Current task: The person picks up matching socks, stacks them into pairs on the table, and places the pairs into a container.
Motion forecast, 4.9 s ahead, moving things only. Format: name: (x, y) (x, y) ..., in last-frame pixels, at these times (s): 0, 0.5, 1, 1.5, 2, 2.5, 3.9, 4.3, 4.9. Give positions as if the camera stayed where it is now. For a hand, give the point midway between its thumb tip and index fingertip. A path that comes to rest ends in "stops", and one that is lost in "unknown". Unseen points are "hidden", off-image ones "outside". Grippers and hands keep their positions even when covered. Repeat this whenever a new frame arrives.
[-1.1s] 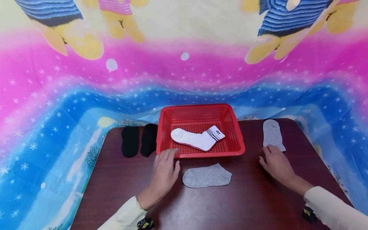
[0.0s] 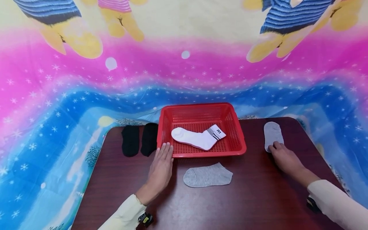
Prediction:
gray ankle sock: (273, 136) (271, 144) (268, 155) (263, 168) (255, 174) (258, 173) (266, 173) (242, 184) (214, 198)
left hand: (174, 154) (174, 154) (174, 154) (174, 154) (204, 171) (248, 183) (250, 184) (224, 188) (198, 194)
right hand: (274, 152) (269, 162) (259, 173) (245, 180) (251, 170) (272, 157) (278, 164) (259, 175) (235, 193)

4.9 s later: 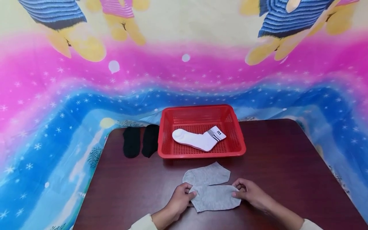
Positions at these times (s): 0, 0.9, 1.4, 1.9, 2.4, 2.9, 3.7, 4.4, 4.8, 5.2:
gray ankle sock: (214, 197) (211, 198) (214, 197) (220, 200) (225, 199) (228, 200) (218, 199) stops
left hand: (199, 193) (194, 198) (201, 192) (220, 187) (223, 188) (217, 186) (200, 201) (196, 202) (196, 200) (203, 214)
right hand: (235, 193) (230, 193) (228, 187) (221, 192) (226, 192) (228, 193) (237, 190) (236, 188) (235, 188) (233, 209)

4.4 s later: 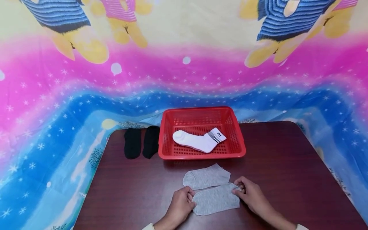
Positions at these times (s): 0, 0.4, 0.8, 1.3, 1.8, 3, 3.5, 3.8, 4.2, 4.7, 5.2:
gray ankle sock: (216, 199) (216, 200) (216, 199) (216, 199) (216, 198) (217, 200) (217, 199) (216, 199) (216, 199) (211, 180) (207, 178)
left hand: (196, 203) (196, 201) (203, 216) (202, 210) (202, 206) (198, 200) (197, 200) (197, 199) (196, 200) (190, 181) (186, 181)
right hand: (236, 189) (235, 189) (233, 211) (233, 204) (234, 201) (232, 190) (232, 190) (236, 192) (235, 190) (231, 173) (226, 168)

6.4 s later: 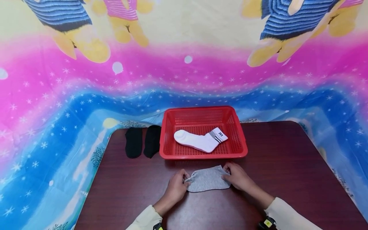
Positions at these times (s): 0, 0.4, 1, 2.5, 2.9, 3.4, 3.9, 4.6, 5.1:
gray ankle sock: (208, 180) (209, 187) (209, 170) (200, 139) stops
black ankle sock: (152, 141) (152, 141) (152, 141) (152, 141) (152, 141) (152, 141) (152, 141) (154, 135) (155, 149)
left hand: (191, 182) (191, 187) (188, 163) (183, 139) (183, 139) (162, 132) (149, 151) (155, 156) (162, 171)
right hand: (226, 176) (229, 185) (229, 167) (221, 138) (220, 138) (225, 146) (235, 157) (238, 158) (237, 158)

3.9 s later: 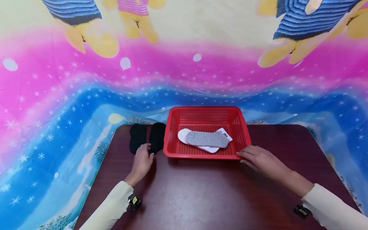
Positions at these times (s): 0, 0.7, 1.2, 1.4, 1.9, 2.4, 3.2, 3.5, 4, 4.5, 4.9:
black ankle sock: (157, 137) (161, 135) (162, 150) (165, 158) (175, 171) (175, 172) (176, 173) (177, 171) (186, 177) (200, 179) (209, 179)
left hand: (153, 149) (159, 154) (165, 170) (170, 177) (173, 172) (161, 154) (163, 157) (162, 158) (169, 168) (183, 176) (191, 178)
right hand: (241, 159) (243, 160) (243, 160) (243, 160) (236, 163) (194, 176) (186, 174) (187, 170) (197, 174) (211, 173) (221, 173)

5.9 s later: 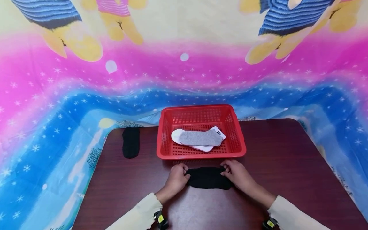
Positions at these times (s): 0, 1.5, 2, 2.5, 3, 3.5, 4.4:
black ankle sock: (131, 142) (131, 142) (131, 139) (131, 138) (130, 140) (133, 151) (149, 175)
left hand: (189, 175) (180, 170) (135, 153) (135, 152) (136, 154) (146, 164) (170, 186)
right hand: (224, 171) (224, 168) (238, 159) stops

